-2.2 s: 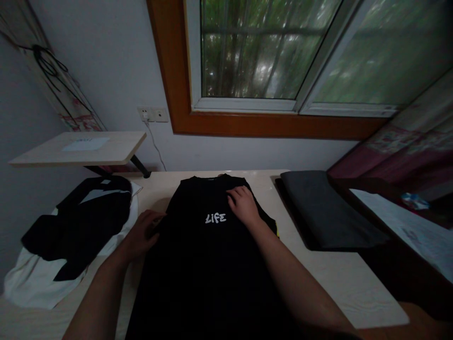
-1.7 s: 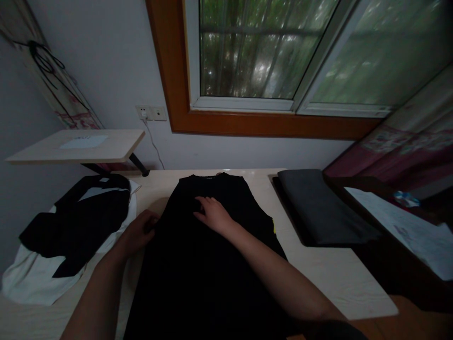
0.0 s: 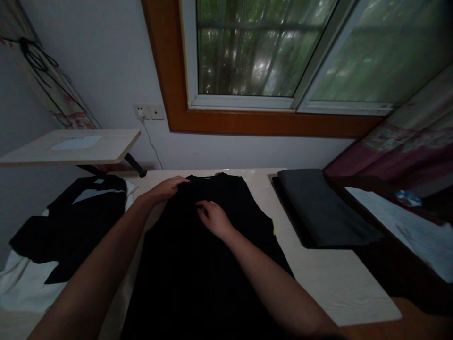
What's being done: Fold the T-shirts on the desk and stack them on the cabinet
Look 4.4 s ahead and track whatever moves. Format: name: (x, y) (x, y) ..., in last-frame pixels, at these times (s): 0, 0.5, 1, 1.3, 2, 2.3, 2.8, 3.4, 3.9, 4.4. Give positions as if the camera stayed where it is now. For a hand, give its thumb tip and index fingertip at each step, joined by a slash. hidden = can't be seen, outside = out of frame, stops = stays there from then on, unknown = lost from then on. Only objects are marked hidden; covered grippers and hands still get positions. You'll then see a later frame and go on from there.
left hand: (176, 189)/(190, 184) (176, 186)/(178, 186) (177, 180)/(180, 179) (182, 182)/(186, 180) (191, 194)/(188, 183) (190, 191)/(188, 180) (190, 188)/(187, 177) unknown
right hand: (199, 211)/(195, 206) (200, 211)/(195, 207) (200, 217)/(194, 211) (200, 217)/(195, 214) (201, 219)/(198, 218) (201, 218)/(198, 218) (202, 218)/(198, 217) (231, 191)/(228, 181) (231, 194)/(236, 184) (233, 196)/(236, 187)

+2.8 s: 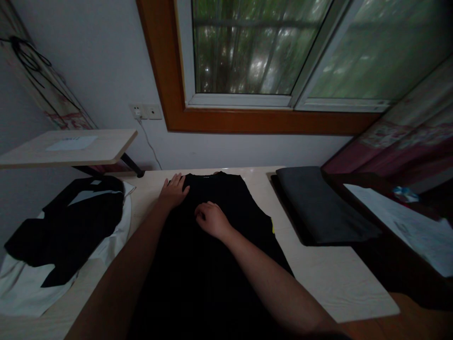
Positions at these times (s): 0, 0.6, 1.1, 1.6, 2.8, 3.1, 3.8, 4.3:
black sleeveless T-shirt with white lettering: (210, 256) (210, 256) (210, 256) (211, 259) (206, 238) (206, 231) stops
right hand: (200, 217)/(196, 217) (229, 190)/(226, 180) (229, 193)/(234, 183) (232, 195)/(234, 186) (236, 192)/(235, 184) (234, 186)/(233, 178) (241, 193)/(241, 182) (249, 209)/(246, 198)

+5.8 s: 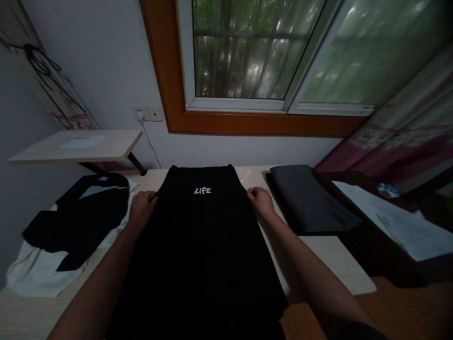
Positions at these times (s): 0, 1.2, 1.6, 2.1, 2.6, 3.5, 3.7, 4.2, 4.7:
black sleeveless T-shirt with white lettering: (202, 224) (205, 214) (203, 218) stops
left hand: (156, 197)/(156, 194) (191, 190)/(193, 181) (195, 201)/(196, 191) (176, 216)/(179, 204) (168, 226)/(172, 213) (158, 228)/(163, 219) (150, 224)/(154, 215) (135, 221)/(139, 215) (158, 230)/(164, 223)
right hand: (249, 193)/(248, 195) (221, 183)/(220, 176) (211, 195)/(213, 186) (240, 206)/(239, 196) (247, 213)/(245, 201) (258, 215)/(254, 206) stops

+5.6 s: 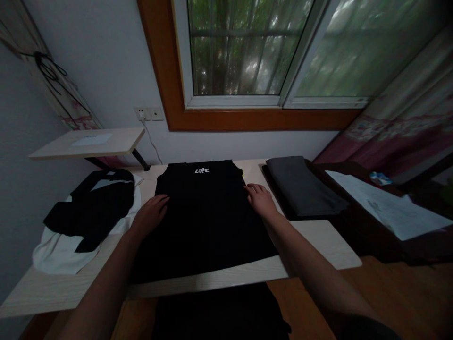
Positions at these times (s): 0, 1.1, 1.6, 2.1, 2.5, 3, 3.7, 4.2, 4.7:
left hand: (166, 207)/(171, 199) (164, 220)/(168, 215) (162, 221)/(166, 219) (161, 222)/(164, 222) (159, 219)/(163, 215) (149, 209)/(151, 206) (159, 216)/(160, 213) (168, 227)/(170, 216) (171, 226)/(173, 223)
right hand: (250, 196)/(244, 187) (255, 206)/(256, 207) (258, 205)/(258, 206) (260, 206)/(258, 206) (250, 215)/(248, 214) (254, 213)/(252, 213) (250, 222)/(247, 217) (250, 222)/(246, 223) (253, 221)/(249, 222)

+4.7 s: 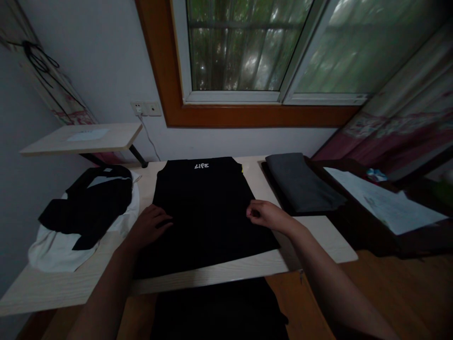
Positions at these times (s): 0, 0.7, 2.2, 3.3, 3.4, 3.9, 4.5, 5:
left hand: (170, 223)/(172, 219) (170, 220)/(171, 220) (175, 227)/(178, 226) stops
right hand: (253, 217)/(249, 218) (255, 217)/(251, 217) (238, 223)/(242, 225) (263, 209)/(258, 208) (260, 213)/(256, 211) (264, 213)/(261, 213) (268, 210)/(267, 212) (266, 216)/(266, 217)

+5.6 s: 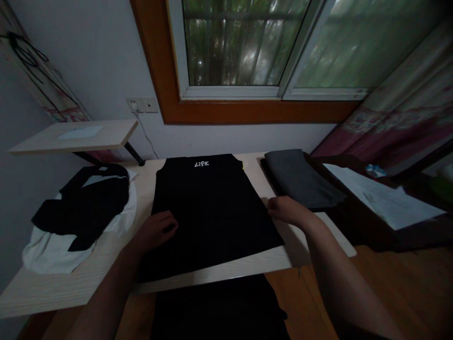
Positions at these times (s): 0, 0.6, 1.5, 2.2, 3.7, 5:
black sleeveless T-shirt with white lettering: (205, 198) (205, 198) (205, 199) (205, 199) (206, 202) (204, 211)
left hand: (174, 226)/(176, 227) (177, 229)/(186, 222) (172, 229)/(179, 232) (176, 219)/(177, 202) (154, 221)/(157, 213) (147, 223)/(151, 217)
right hand: (272, 212)/(270, 214) (271, 212)/(269, 214) (265, 202)/(266, 201) (200, 208)/(202, 193) (257, 202)/(257, 196) (256, 202)/(252, 197)

